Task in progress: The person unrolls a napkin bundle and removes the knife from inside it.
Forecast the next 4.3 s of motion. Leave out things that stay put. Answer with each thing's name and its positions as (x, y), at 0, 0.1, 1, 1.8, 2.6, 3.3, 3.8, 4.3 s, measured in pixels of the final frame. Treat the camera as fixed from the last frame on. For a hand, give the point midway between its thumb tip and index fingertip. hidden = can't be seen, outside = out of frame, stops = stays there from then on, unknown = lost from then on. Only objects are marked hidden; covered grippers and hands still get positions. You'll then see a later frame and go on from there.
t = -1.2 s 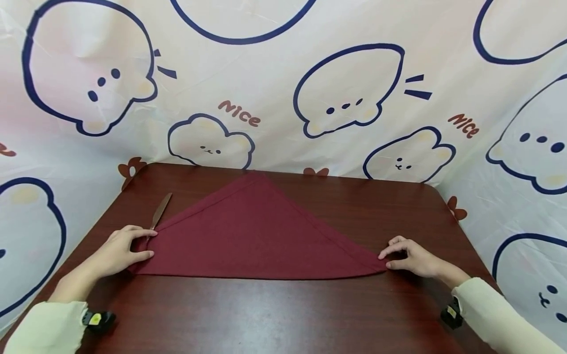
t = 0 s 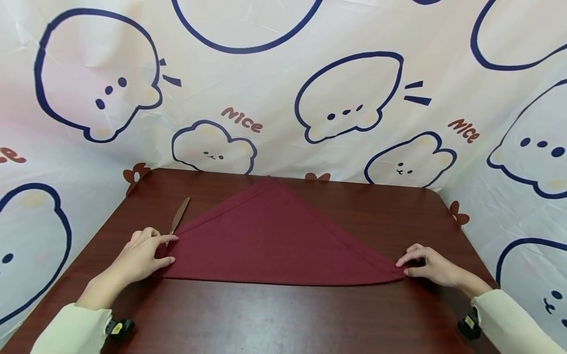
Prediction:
gold table knife: (173, 230) (173, 230) (167, 229) (161, 229) (160, 230) (152, 231) (152, 231) (147, 231)
left hand: (170, 250) (169, 250) (158, 247) (153, 247) (149, 251) (139, 250) stops

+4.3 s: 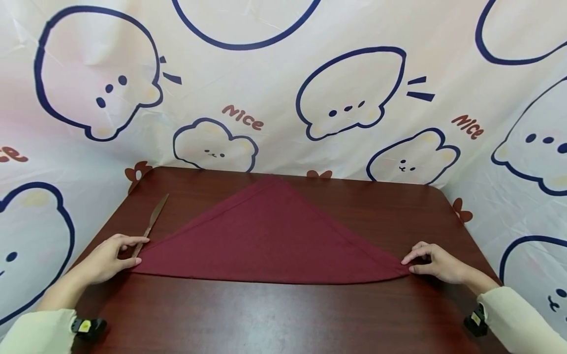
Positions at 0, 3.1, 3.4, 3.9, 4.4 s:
left hand: (140, 252) (139, 237) (139, 237) (139, 236) (138, 232)

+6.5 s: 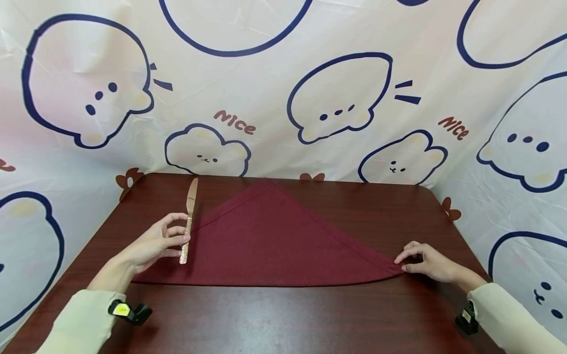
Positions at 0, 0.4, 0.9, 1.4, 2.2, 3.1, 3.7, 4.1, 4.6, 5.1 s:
gold table knife: (190, 220) (203, 219) (221, 220) (237, 218) (274, 213) (310, 209) (330, 208) (339, 208) (341, 211) (347, 214)
left hand: (184, 228) (198, 225) (217, 228) (233, 224) (270, 218) (306, 214) (326, 212) (334, 212) (337, 214) (342, 218)

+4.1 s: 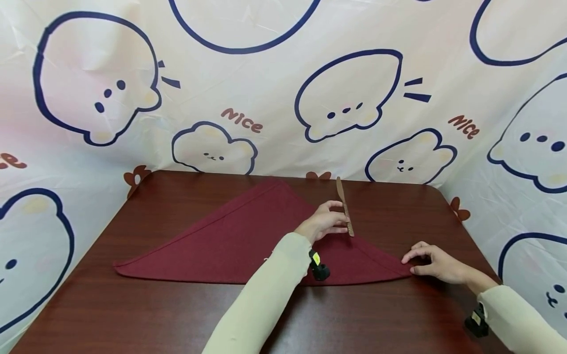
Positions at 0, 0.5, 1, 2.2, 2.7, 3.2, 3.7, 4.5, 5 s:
gold table knife: (346, 207) (348, 210) (354, 213) (358, 213) stops
left hand: (341, 211) (344, 213) (349, 217) (353, 217) (355, 216) (354, 216) (351, 218) (335, 222) (317, 228)

